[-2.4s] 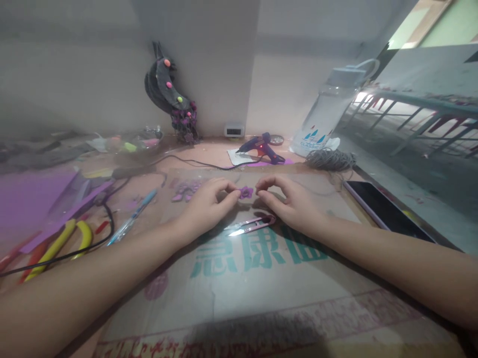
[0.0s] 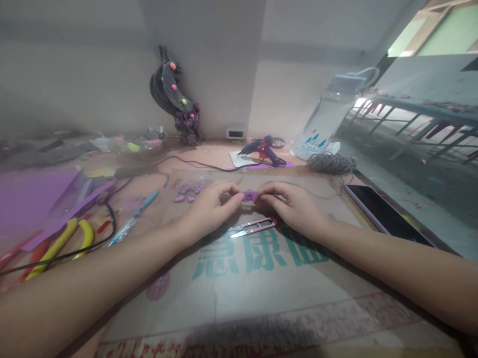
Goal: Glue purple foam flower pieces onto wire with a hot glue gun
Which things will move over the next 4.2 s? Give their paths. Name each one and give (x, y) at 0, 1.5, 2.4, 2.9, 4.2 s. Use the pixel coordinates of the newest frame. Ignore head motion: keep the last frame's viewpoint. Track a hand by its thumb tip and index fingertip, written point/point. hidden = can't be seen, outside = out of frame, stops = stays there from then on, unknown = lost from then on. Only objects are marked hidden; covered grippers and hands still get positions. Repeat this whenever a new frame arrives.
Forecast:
small metal thread snips: (253, 228) (261, 196) (260, 194) (261, 196) (263, 190)
right hand: (262, 194)/(258, 199) (264, 199)/(255, 188) stops

